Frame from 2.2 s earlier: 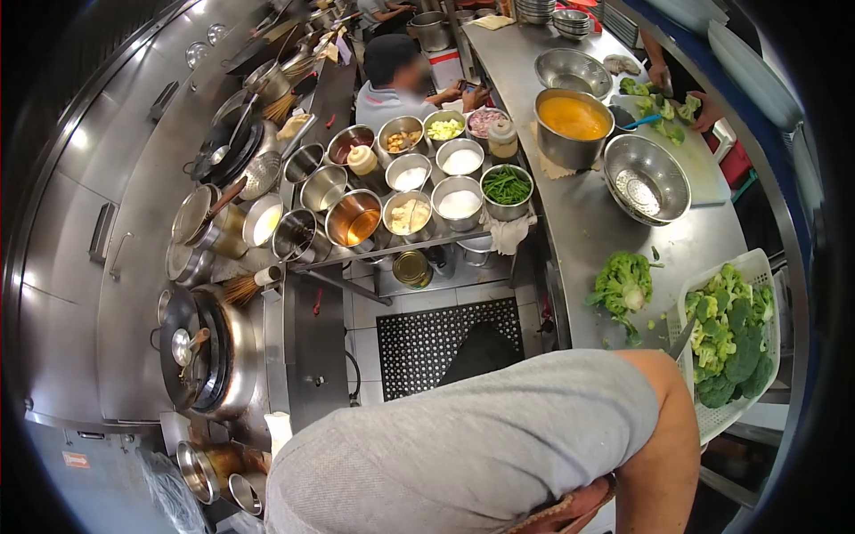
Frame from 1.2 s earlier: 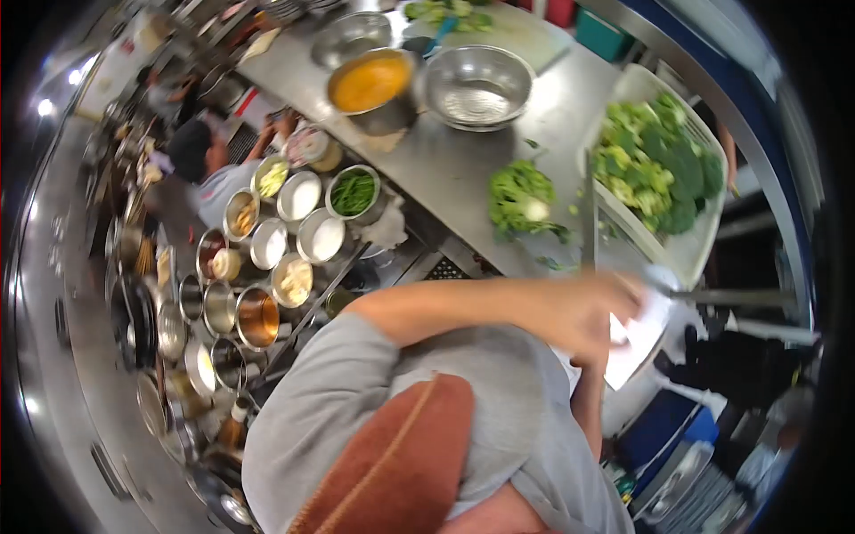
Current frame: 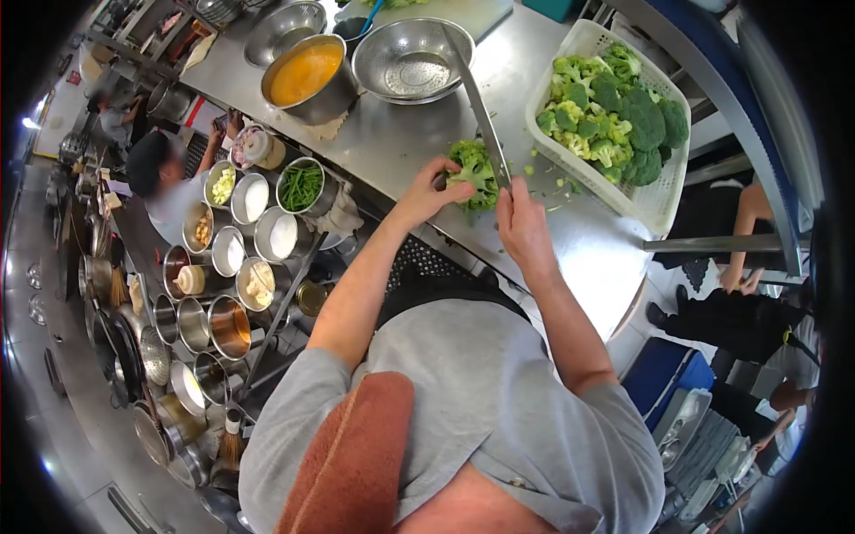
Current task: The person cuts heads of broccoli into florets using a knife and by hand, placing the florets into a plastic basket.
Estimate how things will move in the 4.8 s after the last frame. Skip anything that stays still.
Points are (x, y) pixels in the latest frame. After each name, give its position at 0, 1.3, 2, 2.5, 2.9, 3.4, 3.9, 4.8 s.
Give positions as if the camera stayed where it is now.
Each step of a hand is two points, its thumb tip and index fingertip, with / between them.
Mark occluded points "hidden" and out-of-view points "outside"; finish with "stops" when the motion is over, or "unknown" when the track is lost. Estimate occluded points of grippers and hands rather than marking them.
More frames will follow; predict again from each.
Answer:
long knife with orange handle: (486, 131) (502, 133) (489, 146) (482, 139) (471, 142) (477, 138) (488, 139) (469, 133)
broccoli head: (473, 174) (469, 163) (464, 168) (464, 170) (467, 173) (466, 171) (457, 157) (463, 164)
left hand: (471, 188)/(460, 174) (446, 153)/(451, 167) (451, 166)/(451, 180) (446, 174)/(446, 183) (462, 187)/(450, 188) (468, 193)/(452, 187) (449, 170)/(436, 139) (462, 188)/(453, 150)
right hand: (502, 195)/(506, 190) (511, 190)/(515, 190) (500, 190)/(504, 187) (495, 188)/(501, 187) (493, 190)/(497, 187) (489, 180)/(495, 175) (497, 185)/(504, 181) (483, 176)/(488, 168)

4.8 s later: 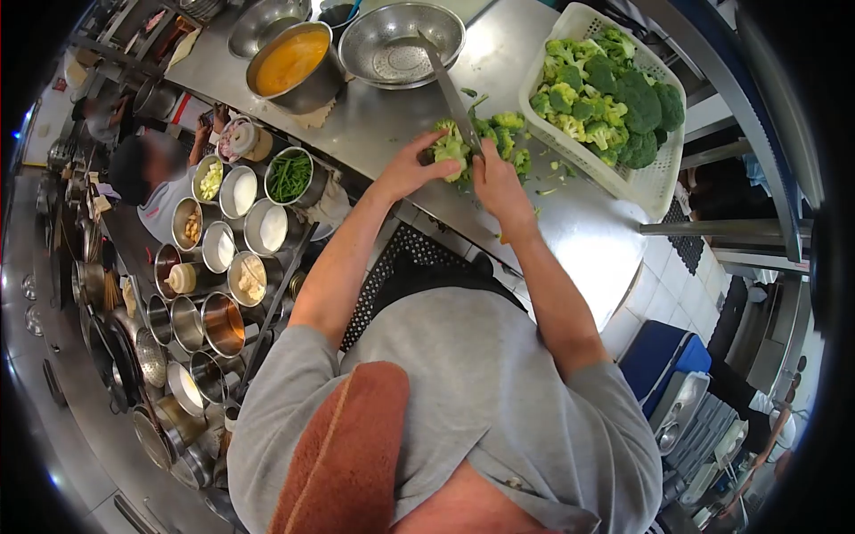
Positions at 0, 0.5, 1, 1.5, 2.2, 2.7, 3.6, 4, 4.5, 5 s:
long knife with orange handle: (461, 116) (478, 118) (481, 117) (459, 118) (496, 112) (467, 101) (458, 102) (490, 100) (453, 120) (457, 114)
left hand: (455, 172)/(445, 134) (462, 173)/(449, 127) (437, 137)/(439, 133) (430, 138)/(440, 141) (425, 118)/(438, 123) (422, 126)/(435, 130) (428, 130)/(439, 134) (412, 122)/(433, 129) (415, 130)/(442, 133) (435, 144)/(446, 140)
right hand: (477, 160)/(482, 151) (477, 160)/(482, 152) (484, 168)/(490, 161) (470, 165)/(474, 160) (497, 162)/(502, 152) (469, 159)/(475, 150) (475, 151)/(478, 146) (496, 144)/(499, 137) (473, 158)/(476, 150) (477, 162)/(478, 148)

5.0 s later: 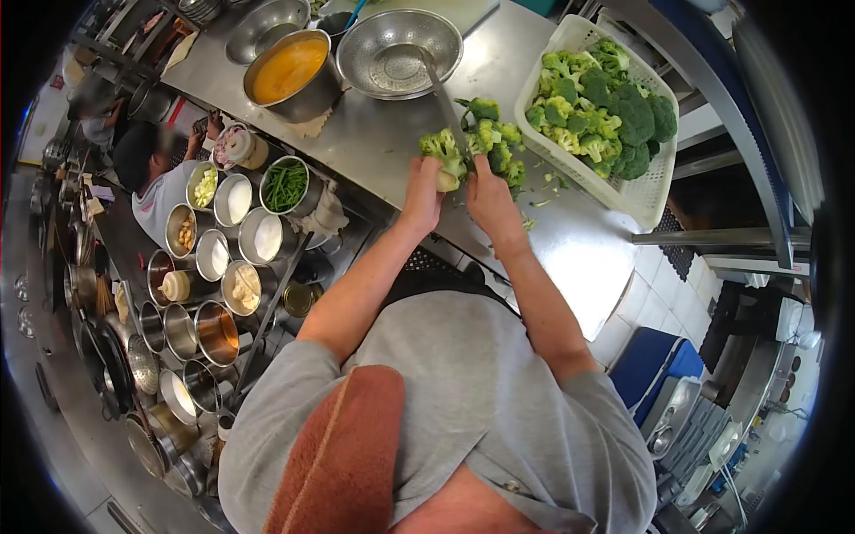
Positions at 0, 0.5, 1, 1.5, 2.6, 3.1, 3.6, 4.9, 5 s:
long knife with orange handle: (454, 127) (514, 121) (505, 149) (463, 179) (477, 184) (494, 205) (505, 209) (464, 185) (456, 183)
broccoli head: (444, 156) (434, 150) (441, 153) (432, 159) (432, 160) (435, 163) (438, 165) (430, 170) (427, 172)
left hand: (432, 156)/(442, 152) (412, 153)/(423, 149) (423, 174)/(406, 156) (417, 144)/(413, 134) (412, 148)/(407, 139) (425, 153)/(412, 135) (432, 153)/(418, 128) (421, 148)/(419, 140) (417, 153)/(412, 146)
right hand: (473, 175)/(474, 160) (511, 164)/(518, 158) (509, 196)/(511, 192) (483, 227)/(485, 207) (495, 234)/(497, 215) (515, 254)/(514, 237) (520, 261)/(521, 241) (483, 235)/(484, 218) (473, 231)/(475, 212)

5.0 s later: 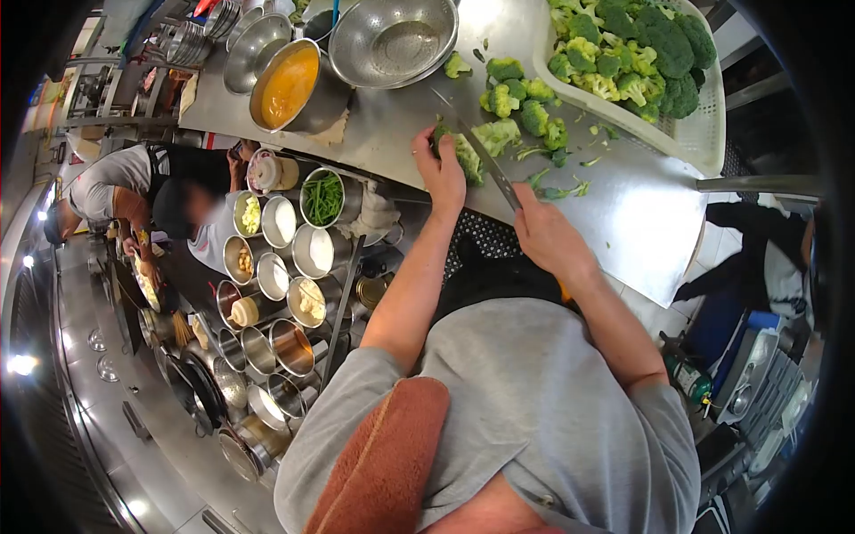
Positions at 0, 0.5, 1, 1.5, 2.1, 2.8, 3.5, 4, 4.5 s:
long knife with orange handle: (489, 163) (493, 179) (480, 164) (494, 165) (502, 140) (548, 150) (571, 178) (610, 165) (656, 231)
broccoli head: (460, 154) (462, 151) (461, 153) (470, 152) (444, 140) (457, 134) (465, 127) (465, 118) hidden
pale broccoli stalk piece: (497, 135) (497, 135) (497, 135) (497, 135) (528, 129) (526, 134) (526, 134) (526, 134) (548, 123)
left hand: (443, 137)/(437, 130) (445, 141)/(437, 134) (447, 144)/(437, 136) (470, 155)/(452, 137) (418, 137)/(413, 120) (441, 108)/(429, 91) (475, 120)/(467, 104) (521, 127)/(505, 100) (548, 158)/(536, 111)
right hand: (519, 213)/(517, 191) (540, 244)/(534, 220) (516, 210)/(510, 187) (526, 213)/(518, 188) (540, 184)/(532, 163) (576, 220)/(578, 205) (572, 243)/(579, 228) (627, 234)/(630, 222) (671, 290)/(672, 275)

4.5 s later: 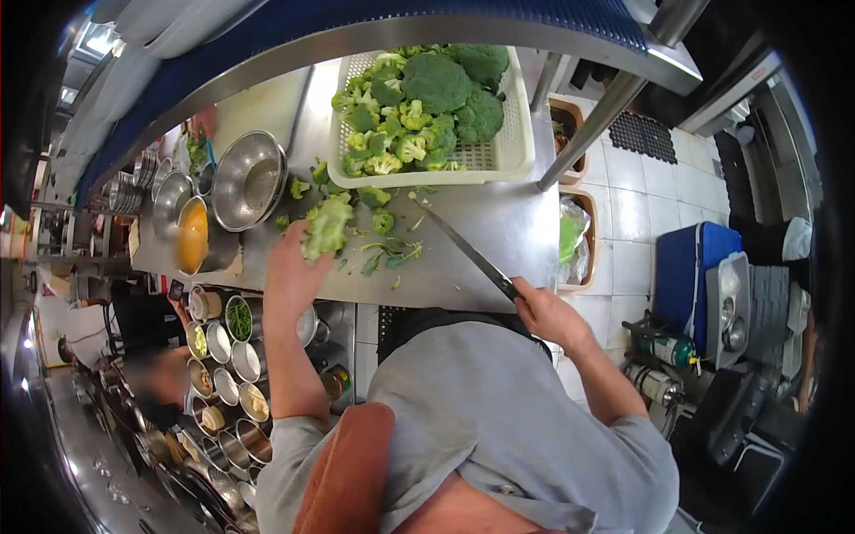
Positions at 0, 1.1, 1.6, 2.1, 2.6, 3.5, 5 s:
long knife with orange handle: (478, 259) (455, 263) (455, 244) (452, 245) (425, 259) (390, 270) (362, 248)
broccoli head: hidden (307, 238) (304, 239) (320, 242) (316, 240) (303, 252) (315, 259)
left hand: (329, 255)/(311, 224) (298, 248)/(290, 234) (307, 247)/(301, 223) (322, 219)/(317, 216) (324, 242)/(322, 232) (316, 261)/(301, 245) (324, 268)/(316, 250)
right hand: (519, 303)/(514, 289) (507, 289)/(494, 261) (494, 278)/(484, 247) (482, 292)/(479, 265) (440, 290)/(433, 264) (422, 302)/(423, 290) (392, 287)/(393, 274)

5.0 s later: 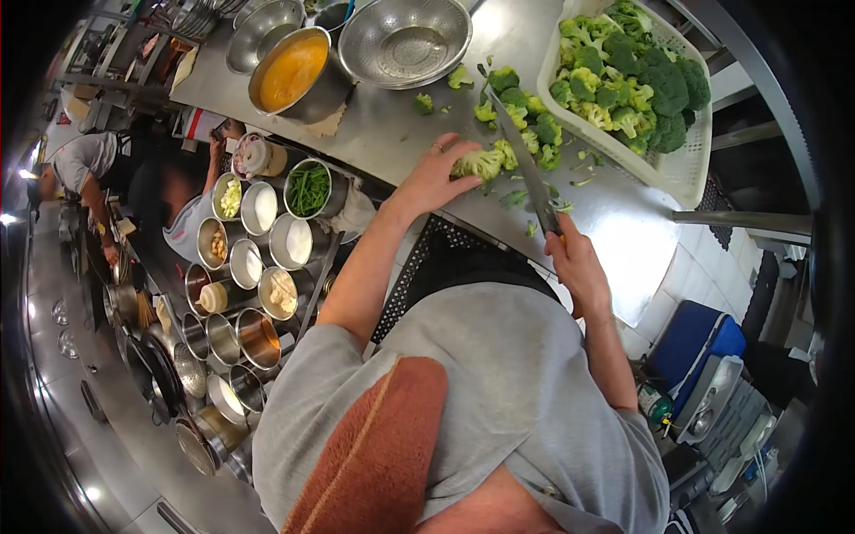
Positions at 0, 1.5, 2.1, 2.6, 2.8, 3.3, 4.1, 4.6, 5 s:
long knife with orange handle: (533, 180) (485, 171) (514, 164) (489, 169) (485, 172) (485, 178) (527, 154) (564, 154) (564, 190)
broccoli head: (478, 163) (472, 159) (456, 149) (463, 157) (461, 159) (461, 156) (426, 142) (447, 162) (428, 107)
left hand: (471, 177)/(472, 153) (467, 175)/(460, 149) (461, 160)/(448, 130) (464, 169)/(461, 150) (462, 172)/(459, 152) (460, 172)/(456, 152) (426, 145)/(420, 126) (440, 147)/(453, 144) (433, 106)/(423, 96)
right hand: (550, 237)/(553, 223) (513, 223)/(514, 205) (535, 213)/(537, 200) (519, 220)/(518, 200) (523, 230)/(522, 212) (524, 238)/(522, 219) (549, 217)/(549, 204) (567, 225)/(576, 196) (566, 249)/(575, 225)

